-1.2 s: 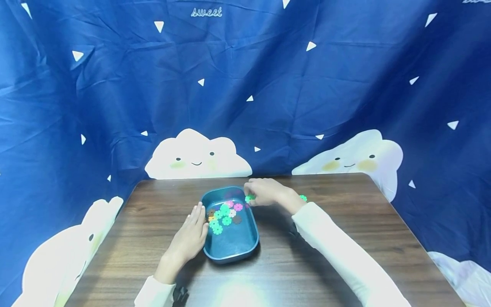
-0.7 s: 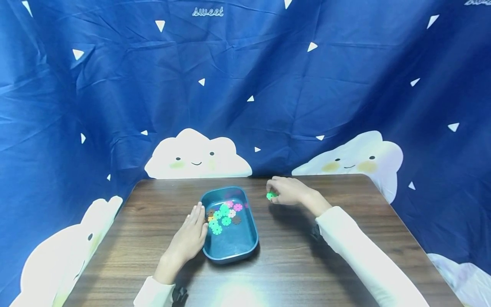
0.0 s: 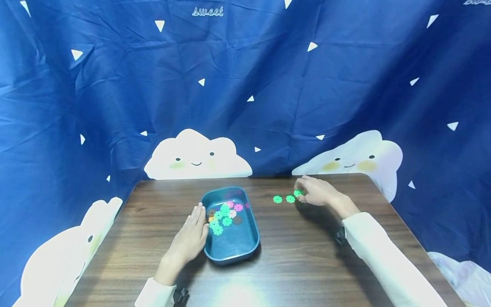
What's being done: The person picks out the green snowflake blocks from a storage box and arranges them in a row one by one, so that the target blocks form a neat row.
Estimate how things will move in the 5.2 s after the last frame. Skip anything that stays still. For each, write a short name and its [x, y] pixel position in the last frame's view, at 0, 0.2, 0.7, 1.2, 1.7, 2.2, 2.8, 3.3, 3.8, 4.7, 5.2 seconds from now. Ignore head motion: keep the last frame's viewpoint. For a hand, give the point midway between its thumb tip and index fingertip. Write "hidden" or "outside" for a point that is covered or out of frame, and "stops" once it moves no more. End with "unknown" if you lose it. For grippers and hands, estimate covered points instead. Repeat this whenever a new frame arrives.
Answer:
green snowflake block: [298, 194] [305, 195] [315, 197] stops
right hand: [303, 195] [310, 195] [320, 196] [319, 200] [319, 200] [318, 198] [294, 193] [263, 200] [239, 207] [220, 224] [222, 229]

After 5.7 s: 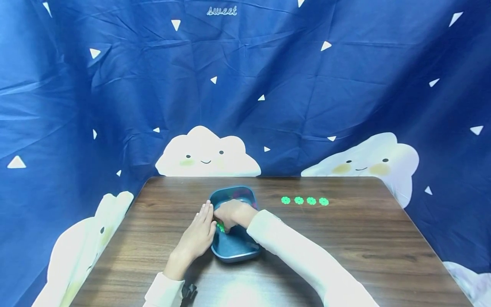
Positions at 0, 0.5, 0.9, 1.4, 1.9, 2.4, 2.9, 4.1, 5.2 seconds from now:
green snowflake block: [222, 228] [221, 226] [220, 224] [221, 221] [225, 214] [244, 198] [273, 186] [336, 193] [337, 201]
right hand: [230, 228] [227, 227] [227, 224] [227, 221] [230, 214] [247, 201] [279, 188] [340, 194] [343, 202]

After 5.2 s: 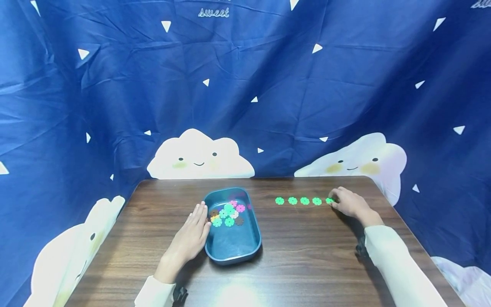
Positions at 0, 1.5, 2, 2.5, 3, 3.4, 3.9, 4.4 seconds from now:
right hand: [336, 201] [289, 192] [253, 196] [233, 200] [227, 207] [225, 212] stops

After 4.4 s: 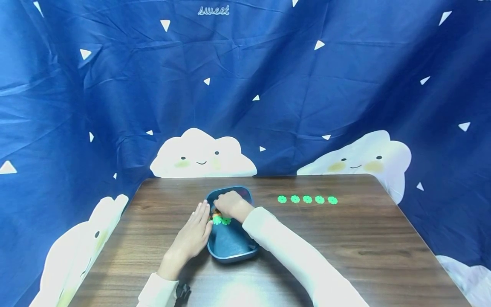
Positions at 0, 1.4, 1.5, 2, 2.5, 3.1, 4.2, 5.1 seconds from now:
green snowflake block: hidden [234, 198] [238, 197] [257, 197] [268, 204] [280, 213] [285, 216] [285, 216]
right hand: [226, 209] [238, 199] [242, 199] [261, 197] [273, 205] [285, 212] [290, 217] [277, 202]

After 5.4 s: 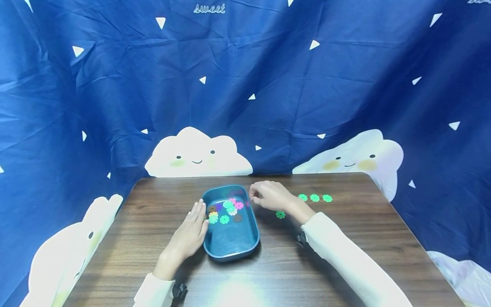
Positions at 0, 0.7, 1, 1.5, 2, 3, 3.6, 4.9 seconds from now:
green snowflake block: [213, 219] [213, 219] [213, 219] [213, 219] [213, 219] hidden hidden [248, 198]
right hand: [257, 199] [228, 207] [222, 211] [221, 217] [220, 218] [223, 217] [223, 216] [252, 199]

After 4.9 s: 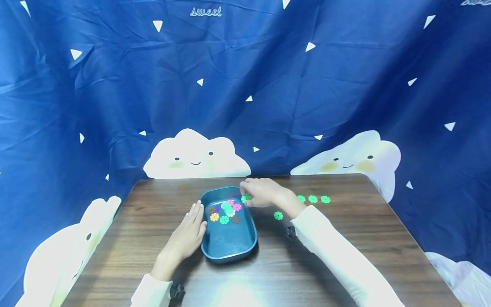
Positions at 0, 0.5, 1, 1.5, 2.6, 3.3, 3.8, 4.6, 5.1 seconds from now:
green snowflake block: [245, 199] [269, 198] [288, 202] [293, 208] [291, 214] [292, 215] [292, 215] [292, 215] hidden
right hand: [250, 200] [275, 198] [294, 203] [299, 209] [297, 215] [297, 206] [290, 201] [260, 196] [242, 196]

